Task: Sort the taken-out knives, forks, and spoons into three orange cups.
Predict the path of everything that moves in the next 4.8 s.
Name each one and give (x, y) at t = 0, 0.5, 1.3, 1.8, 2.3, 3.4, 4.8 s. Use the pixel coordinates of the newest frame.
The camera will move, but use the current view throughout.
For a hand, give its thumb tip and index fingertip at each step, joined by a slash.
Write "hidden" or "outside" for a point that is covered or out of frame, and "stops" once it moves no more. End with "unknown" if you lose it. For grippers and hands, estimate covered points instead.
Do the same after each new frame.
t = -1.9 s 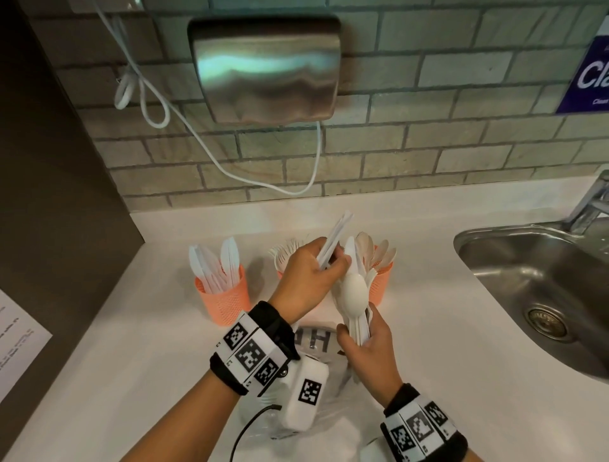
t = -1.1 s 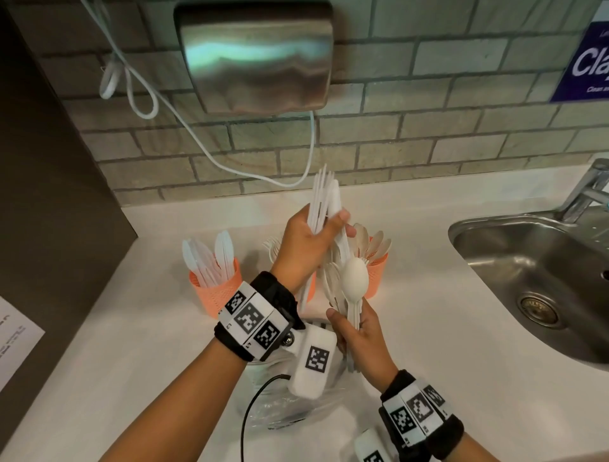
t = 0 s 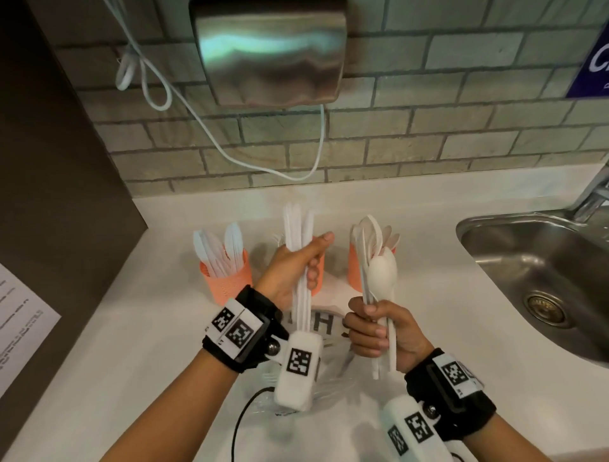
bunch of white plastic knives: (300, 262) (330, 272) (319, 274) (235, 226) (205, 219) hidden hidden
bunch of white plastic spoons and mixed cutlery: (379, 291) (386, 292) (374, 290) (368, 284) (358, 278) (339, 277) (347, 298)
left hand: (332, 236)/(322, 251) (368, 255)/(364, 252) (343, 249)/(346, 260) (238, 195)/(247, 210) (217, 209)/(221, 215) (239, 214)/(235, 197) (304, 250)/(299, 255)
right hand: (350, 307)/(364, 313) (359, 295)/(351, 301) (350, 293)/(343, 300) (342, 294)/(344, 297) (332, 284)/(349, 301) (314, 282)/(308, 277) (316, 308)/(322, 317)

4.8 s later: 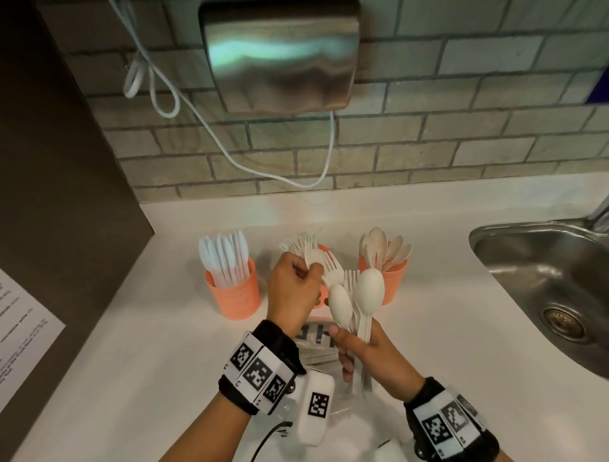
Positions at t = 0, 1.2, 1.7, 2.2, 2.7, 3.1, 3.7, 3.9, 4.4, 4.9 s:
bunch of white plastic spoons and mixed cutlery: (358, 314) (361, 333) (373, 322) (366, 324) (371, 322) (377, 321) stops
bunch of white plastic forks: (322, 267) (302, 266) (305, 268) (323, 269) (260, 217) (324, 280) (326, 265) (321, 259) (325, 262) (318, 264)
left hand: (313, 262)/(308, 269) (280, 226)/(290, 233) (339, 267)/(341, 267) (349, 269)/(340, 271) (267, 204)/(270, 211) (350, 276)/(354, 278) (344, 249)/(347, 267) (339, 243)/(341, 265) (363, 253)/(343, 250) (323, 237)/(325, 242)
right hand: (325, 325)/(331, 334) (333, 348)/(325, 339) (343, 327)/(332, 312) (338, 334)/(327, 325) (348, 333)/(334, 320) (350, 322)/(353, 345) (350, 322)/(340, 315) (360, 316)/(341, 311) (356, 307)/(342, 310) (358, 311)/(353, 325)

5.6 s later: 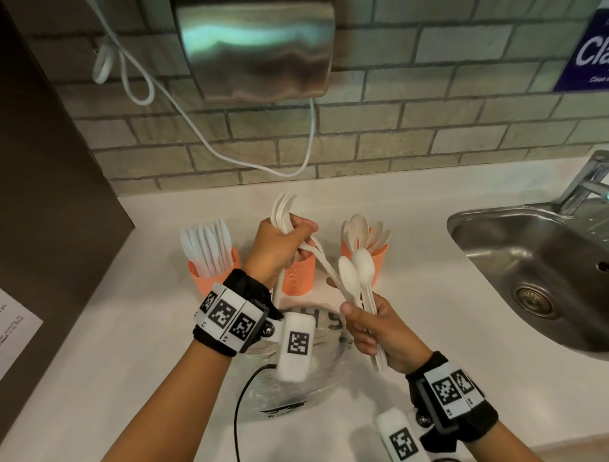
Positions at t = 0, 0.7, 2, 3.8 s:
bunch of white plastic spoons and mixed cutlery: (365, 300) (364, 292) (402, 296) hidden
bunch of white plastic forks: (283, 233) (313, 249) (297, 231) hidden
left hand: (308, 225)/(316, 229) (328, 229)/(339, 241) (311, 219)/(298, 217) unknown
right hand: (339, 302)/(325, 293) (351, 266)/(331, 270) (383, 280)/(380, 292) unknown

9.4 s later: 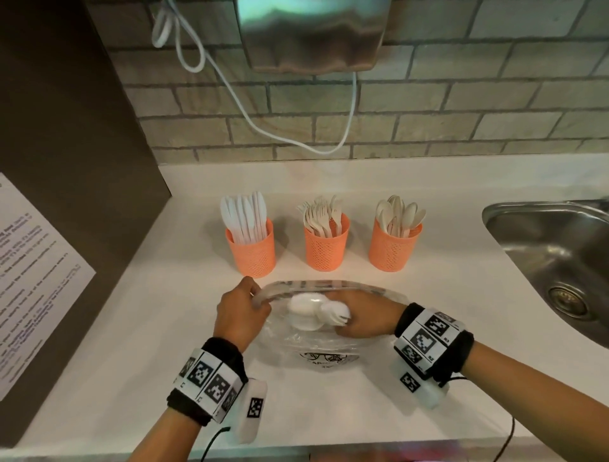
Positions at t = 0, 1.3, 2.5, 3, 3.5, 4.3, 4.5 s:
clear plastic cutlery bag: (325, 324) (347, 315) stops
handful of mixed white plastic cutlery: (322, 311) (355, 227) (368, 238) (364, 242) (369, 238) (375, 241) (378, 242)
few white plastic knives: hidden hidden (341, 214) (318, 210) (330, 217) (343, 219) (329, 200)
left hand: (264, 301)/(259, 299) (336, 259)/(357, 252) (354, 225)/(349, 237) (328, 201)/(330, 210) (348, 215)/(345, 223) (370, 229)/(364, 237) (343, 197)/(344, 207)
right hand: (328, 327)/(313, 305) (320, 240)/(334, 218) (341, 258)/(349, 258) (335, 259)/(337, 258) (343, 245)/(338, 248) (346, 260)/(350, 241) (351, 262)/(355, 259)

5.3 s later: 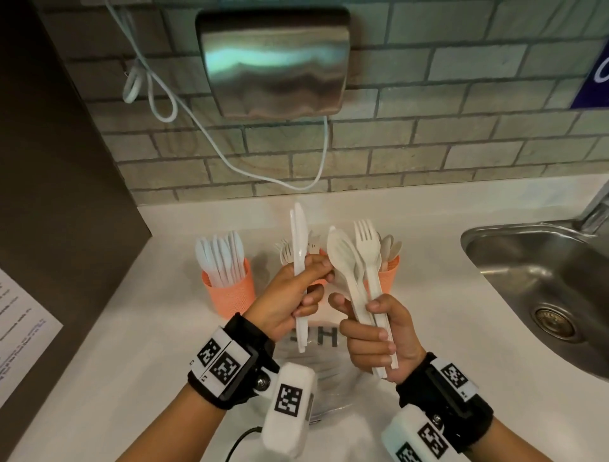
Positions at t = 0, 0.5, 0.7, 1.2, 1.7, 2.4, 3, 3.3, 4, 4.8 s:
handful of mixed white plastic cutlery: (364, 291) (351, 294) (351, 293) (351, 292) (349, 285) (331, 274) (339, 280) (345, 281) (352, 284) (398, 273)
few white plastic knives: (301, 271) (288, 260) (302, 268) (225, 199) (230, 259) hidden hidden hidden hidden hidden
small bunch of white plastic forks: hidden hidden hidden hidden hidden hidden (314, 270) (310, 271) (305, 289) (307, 244)
left hand: (330, 260)/(331, 270) (303, 249)/(310, 256) (320, 250)/(326, 269) (230, 186)/(241, 203) (240, 262)/(230, 259) (329, 261)/(320, 257) (325, 256)/(334, 253) (306, 250)/(313, 242) (324, 255)/(329, 268) (316, 228)/(308, 233)
right hand: (347, 307)/(322, 304) (334, 311)/(326, 313) (329, 302)/(325, 319) (333, 297)/(324, 290) (330, 293)/(321, 294) (315, 286)/(316, 269) (326, 278)/(323, 267) (335, 278)/(325, 266) (348, 268)/(331, 276) (389, 263)/(378, 255)

